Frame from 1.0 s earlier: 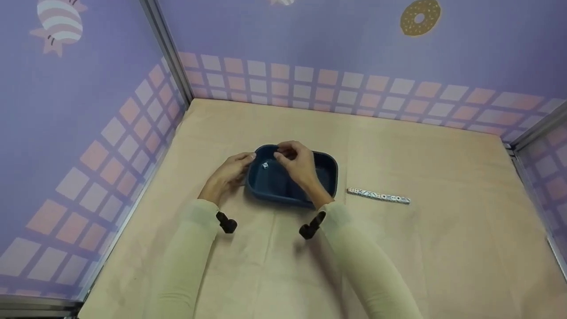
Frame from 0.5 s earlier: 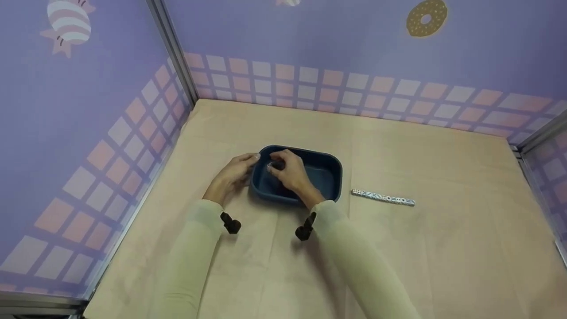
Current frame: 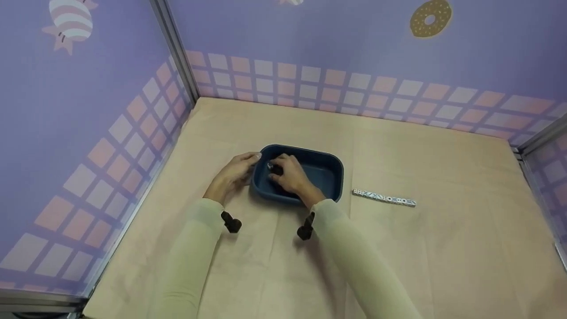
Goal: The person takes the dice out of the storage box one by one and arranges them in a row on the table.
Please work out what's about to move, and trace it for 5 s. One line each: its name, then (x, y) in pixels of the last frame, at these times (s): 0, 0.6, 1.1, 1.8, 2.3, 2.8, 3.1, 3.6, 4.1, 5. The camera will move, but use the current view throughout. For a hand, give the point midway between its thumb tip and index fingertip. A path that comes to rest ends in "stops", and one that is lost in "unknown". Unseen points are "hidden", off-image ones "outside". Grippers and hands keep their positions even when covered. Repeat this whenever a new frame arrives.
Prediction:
small white die: (270, 166) (273, 175) (279, 171) (377, 176) (422, 199) (420, 204) stops
right hand: (266, 165) (270, 170) (277, 167) (373, 174) (417, 195) (417, 201) (414, 201) (412, 200) (411, 201) (414, 194)

